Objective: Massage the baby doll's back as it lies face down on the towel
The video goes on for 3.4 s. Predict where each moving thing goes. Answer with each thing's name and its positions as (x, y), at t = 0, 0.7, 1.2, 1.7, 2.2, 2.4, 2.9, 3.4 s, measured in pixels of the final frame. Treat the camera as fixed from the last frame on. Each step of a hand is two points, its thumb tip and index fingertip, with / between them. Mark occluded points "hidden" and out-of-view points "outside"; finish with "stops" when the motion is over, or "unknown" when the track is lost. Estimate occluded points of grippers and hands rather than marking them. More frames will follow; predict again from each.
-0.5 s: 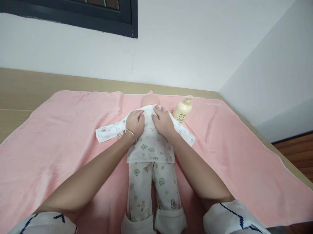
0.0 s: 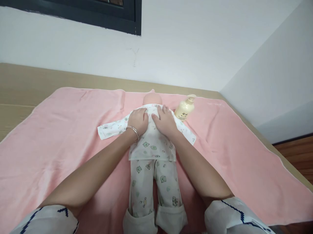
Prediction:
left hand: (146, 112)/(147, 109) (151, 118)/(150, 116) (151, 116)/(149, 113) (148, 113)/(146, 113) (149, 113)/(145, 110) (151, 115)/(147, 113) stops
right hand: (152, 114)/(156, 107) (156, 114)/(158, 110) (157, 113)/(156, 113) (154, 118)/(153, 113) (155, 114)/(158, 107) (155, 113)/(159, 107) (157, 117)/(155, 117) (155, 118)/(154, 117)

